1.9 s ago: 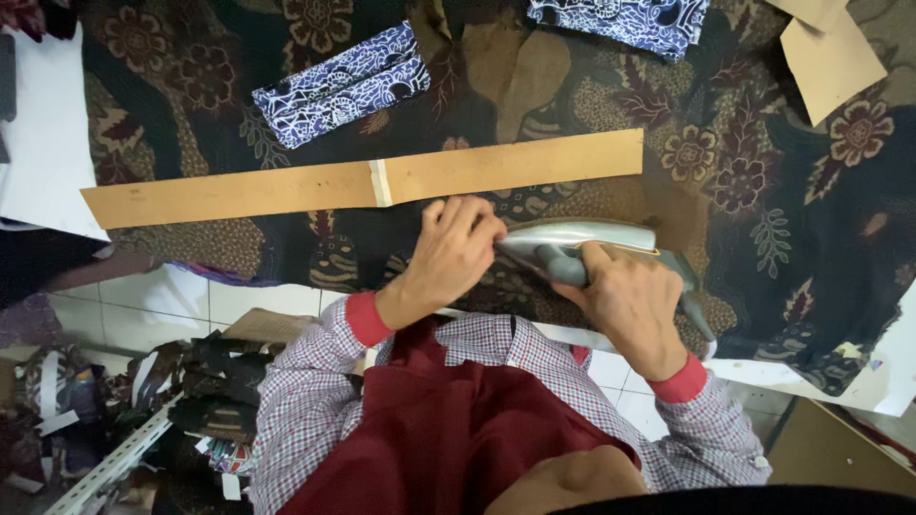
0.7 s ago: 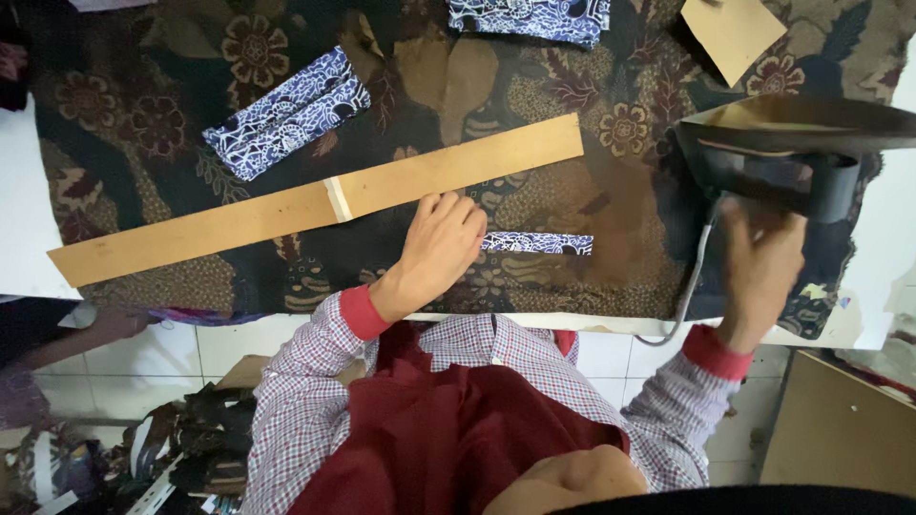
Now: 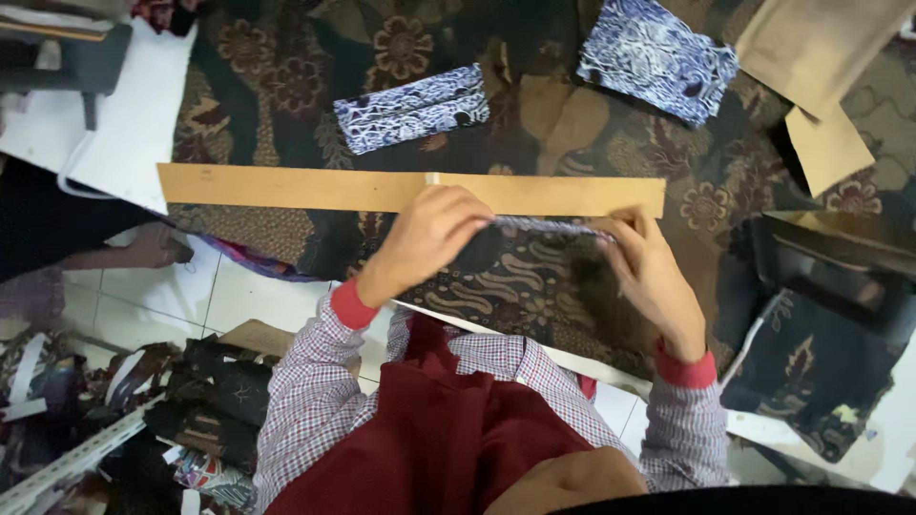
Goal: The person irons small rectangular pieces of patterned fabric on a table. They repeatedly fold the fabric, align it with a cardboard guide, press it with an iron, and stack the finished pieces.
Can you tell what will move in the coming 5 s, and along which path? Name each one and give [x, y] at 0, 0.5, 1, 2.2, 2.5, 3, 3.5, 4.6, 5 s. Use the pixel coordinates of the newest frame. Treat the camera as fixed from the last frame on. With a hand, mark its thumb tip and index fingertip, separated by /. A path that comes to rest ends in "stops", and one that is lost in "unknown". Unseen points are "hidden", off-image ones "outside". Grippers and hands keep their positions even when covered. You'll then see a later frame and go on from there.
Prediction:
long cardboard guide strip: [415, 189] [415, 189] [415, 189] [415, 189] [415, 189] [415, 189] [422, 194] [434, 237] [438, 239]
blue and white patterned fabric piece: [544, 226] [427, 118] [419, 121] stops
blue and white patterned fabric piece: hidden hidden hidden [688, 70] [706, 55] [607, 267] [615, 266] stops
left hand: [482, 225]/[486, 215] [363, 125]/[364, 114] [367, 126]/[358, 109] [663, 83]/[653, 61] [687, 53]/[685, 48] [577, 308]/[605, 290] [541, 227]/[568, 177] [525, 278]/[545, 243] [527, 276]/[557, 263]
right hand: [598, 244]/[590, 224] [480, 112]/[485, 90] [515, 127]/[539, 97] [630, 317]/[636, 302] [641, 310]/[648, 292] [665, 290]/[690, 265] [663, 304]/[705, 286] [656, 293]/[701, 276] [655, 300]/[661, 282]

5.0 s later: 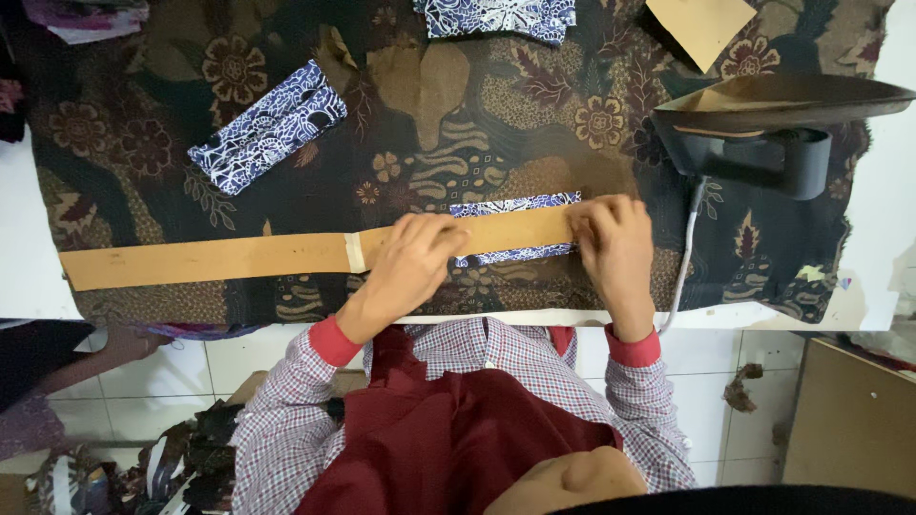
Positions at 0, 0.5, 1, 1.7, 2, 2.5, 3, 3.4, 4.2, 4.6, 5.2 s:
grey clothes iron: [770, 129] [770, 129] [770, 129] [770, 129] [770, 129] [627, 228] [592, 196] [526, 202] [604, 256] [535, 251] [759, 148]
blue and white patterned fabric piece: [515, 209] [514, 204] [522, 237] [531, 229] [527, 230] [518, 233] [493, 228] stops
left hand: [443, 257]/[463, 233] [491, 255]/[491, 249] [500, 242]/[503, 222] [503, 247]/[519, 207] [497, 246]/[518, 210] [496, 247]/[516, 211] [499, 255]/[502, 247] [474, 268]/[465, 254] [471, 253]/[459, 242] [428, 246]/[434, 226] [436, 262]/[438, 223]
right hand: [578, 230]/[575, 211] [558, 261]/[565, 230] [566, 239]/[570, 228] [568, 236]/[565, 213] [695, 194]/[755, 193] [616, 226]/[662, 227] [559, 216]/[598, 204] [497, 228]/[524, 205] [574, 278]/[601, 264] [505, 278]/[530, 264] [752, 176]/[745, 162]

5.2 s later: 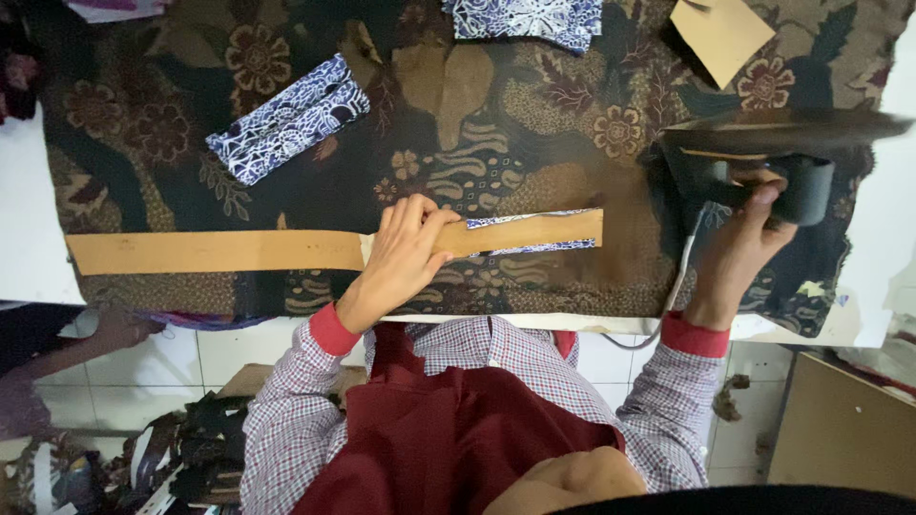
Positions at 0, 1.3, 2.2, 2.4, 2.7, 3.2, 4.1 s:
grey clothes iron: [776, 160] [779, 159] [779, 159] [779, 159] [779, 159] [779, 159] [757, 166]
long cardboard guide strip: [355, 250] [330, 207] stops
blue and white patterned fabric piece: [532, 242] [552, 226] [561, 223] [558, 224] [556, 223] [557, 213] [547, 218]
left hand: [450, 257]/[455, 218] [511, 271]/[521, 258] [515, 250]/[518, 239] [512, 242]/[512, 236] [509, 239]/[508, 238] [538, 255]/[558, 235] [546, 262]/[563, 233]
right hand: [770, 188]/[763, 173] [579, 260]/[576, 241] [590, 245]/[590, 234] [589, 239]/[596, 237] [586, 236]/[599, 239] [586, 236]/[600, 237] [744, 194]/[765, 182]

